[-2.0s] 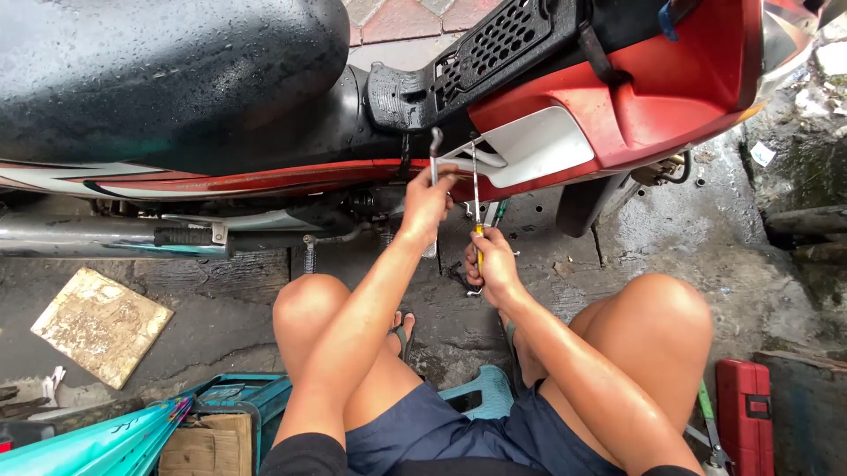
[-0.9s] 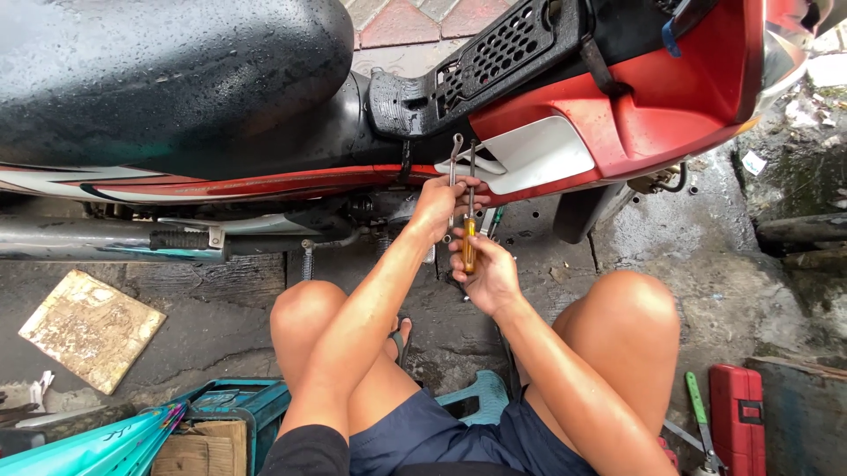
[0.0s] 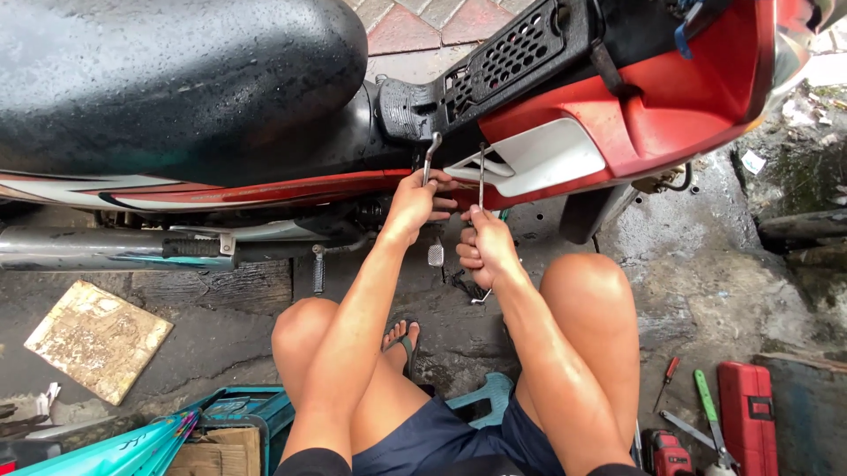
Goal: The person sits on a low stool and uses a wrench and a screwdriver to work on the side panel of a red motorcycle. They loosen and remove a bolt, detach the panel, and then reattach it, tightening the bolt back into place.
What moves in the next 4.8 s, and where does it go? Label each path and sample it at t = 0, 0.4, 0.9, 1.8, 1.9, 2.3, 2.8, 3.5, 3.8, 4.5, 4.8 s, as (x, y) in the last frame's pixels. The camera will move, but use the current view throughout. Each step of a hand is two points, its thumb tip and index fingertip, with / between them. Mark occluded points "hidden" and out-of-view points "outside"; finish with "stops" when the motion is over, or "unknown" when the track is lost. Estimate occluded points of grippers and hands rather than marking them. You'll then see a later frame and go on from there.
silver offset ring wrench: (425, 178) (430, 203) (406, 219) (384, 206) (385, 206) (422, 219) (453, 244) (454, 255) stops
left hand: (433, 182)/(450, 179) (436, 212)/(452, 208) (414, 220)/(431, 213) (393, 205)/(410, 200) (396, 205)/(411, 200) (436, 221)/(448, 217) (494, 258)/(468, 249) (489, 265)/(473, 257) (486, 273)/(462, 259) (486, 265)/(460, 256) (492, 266)/(463, 259)
right hand: (476, 206)/(466, 217) (467, 221)/(475, 224) (473, 226)/(471, 228) (494, 224)/(473, 231) (492, 225)/(471, 230) (497, 218)/(478, 226) (481, 221)/(476, 224) (483, 214)/(466, 224) (473, 219)/(475, 228) (488, 213)/(464, 225) (480, 217)/(472, 226)

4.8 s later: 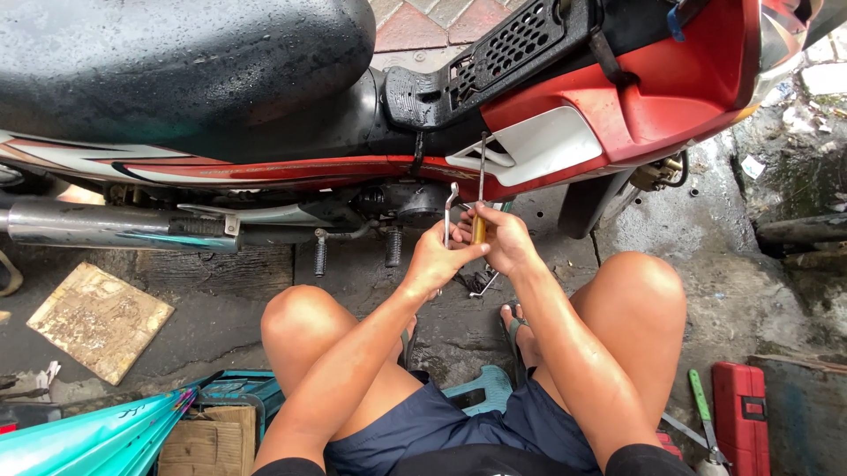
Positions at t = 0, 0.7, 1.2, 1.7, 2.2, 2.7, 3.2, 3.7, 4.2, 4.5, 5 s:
yellow-handled screwdriver: (480, 194) (477, 194) (472, 192) (469, 210) (473, 193) stops
left hand: (488, 248)/(460, 241) (486, 253)/(460, 245) (467, 237)/(453, 237) (470, 241)/(452, 239) (473, 240)/(453, 236) (470, 240)/(451, 237) (463, 237)/(447, 237) (482, 252)/(456, 248) (479, 255)/(456, 254) (470, 251)/(453, 252) (470, 253)/(453, 252)
right hand: (479, 203)/(470, 212) (469, 210)/(467, 212) (623, 169)/(516, 132) (640, 201)/(510, 140) (546, 178)/(534, 184) (548, 168)/(530, 186) (503, 198)/(492, 206) (462, 219)/(467, 230) (459, 220)/(462, 228) (473, 215)/(458, 216) (470, 220)/(460, 219)

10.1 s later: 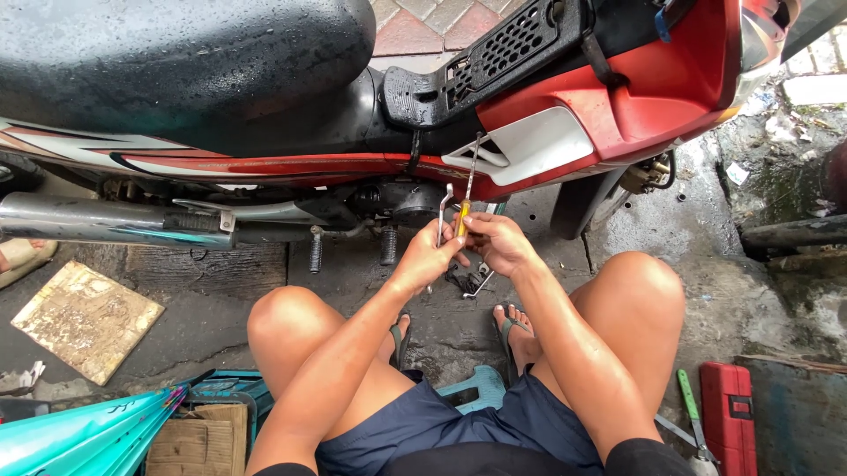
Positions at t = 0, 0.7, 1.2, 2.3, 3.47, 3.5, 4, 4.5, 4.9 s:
left hand: (462, 237)/(453, 238) (460, 231)/(443, 232) (465, 231)/(443, 232) (466, 228)/(444, 231) (460, 225)/(440, 230) (456, 223)/(439, 230) (458, 220)/(438, 228) (467, 232)/(439, 230) (465, 231)/(443, 231)

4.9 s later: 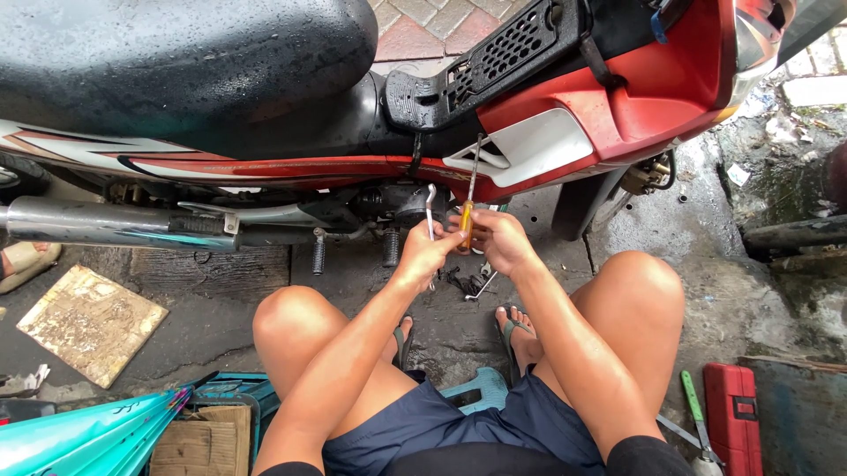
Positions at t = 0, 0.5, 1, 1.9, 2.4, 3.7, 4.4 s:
silver offset ring wrench: (431, 235) (430, 237) (432, 238) (431, 231) (431, 233) (433, 234) (388, 224)
left hand: (467, 232)/(446, 233) (465, 228)/(445, 231) (464, 223)/(447, 232) (466, 238)/(441, 237) (466, 238)/(442, 237) (469, 229)/(442, 235) (409, 208)/(408, 234)
right hand: (469, 210)/(459, 210) (463, 211)/(458, 208) (462, 207)/(457, 207) (452, 209)/(457, 214) (455, 205)/(457, 210) (461, 194)/(461, 207) (481, 194)/(463, 203)

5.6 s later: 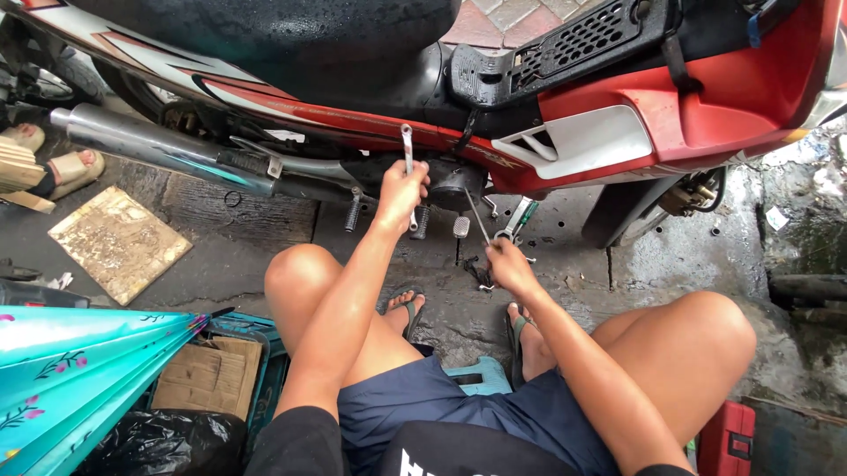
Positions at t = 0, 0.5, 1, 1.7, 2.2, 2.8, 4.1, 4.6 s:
silver offset ring wrench: (409, 176) (366, 163) (378, 151) stops
yellow-handled screwdriver: (482, 227) (457, 206) (453, 204) stops
left hand: (425, 164)/(426, 169) (382, 151)/(383, 152) (397, 141)/(397, 140) stops
right hand: (486, 250)/(486, 247) (456, 222)/(451, 220) (452, 222)/(448, 218) (452, 223)/(455, 217) (445, 221)/(455, 213) (449, 214)/(443, 202) (447, 223)/(435, 223) (449, 218)/(437, 219)

